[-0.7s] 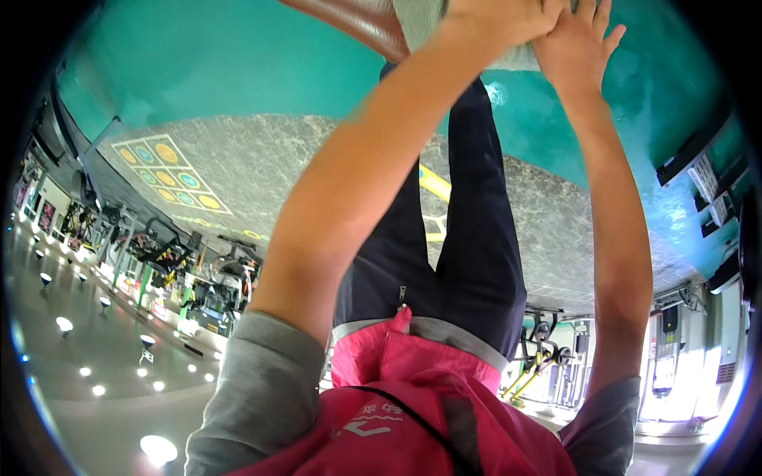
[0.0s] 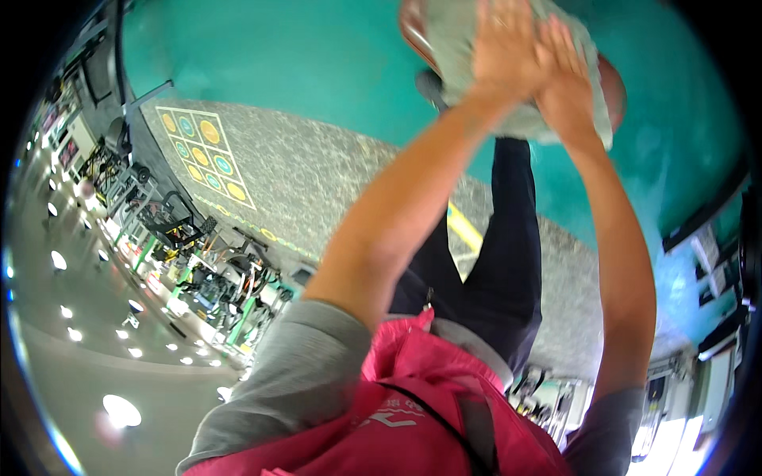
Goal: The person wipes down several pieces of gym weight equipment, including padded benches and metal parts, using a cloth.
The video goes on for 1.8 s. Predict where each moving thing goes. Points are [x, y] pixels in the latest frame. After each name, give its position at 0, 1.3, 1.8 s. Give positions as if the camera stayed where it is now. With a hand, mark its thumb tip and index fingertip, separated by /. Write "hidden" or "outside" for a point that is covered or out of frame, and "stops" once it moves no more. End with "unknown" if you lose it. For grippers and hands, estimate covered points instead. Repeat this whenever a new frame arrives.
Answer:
gray-green cleaning cloth: [518, 71] [94, 134] [83, 110]
left hand: [542, 43]/[523, 2] [91, 139]/[100, 131] [86, 116]/[87, 109]
right hand: [533, 64]/[532, 25] [90, 132]/[91, 127] [79, 110]/[81, 104]

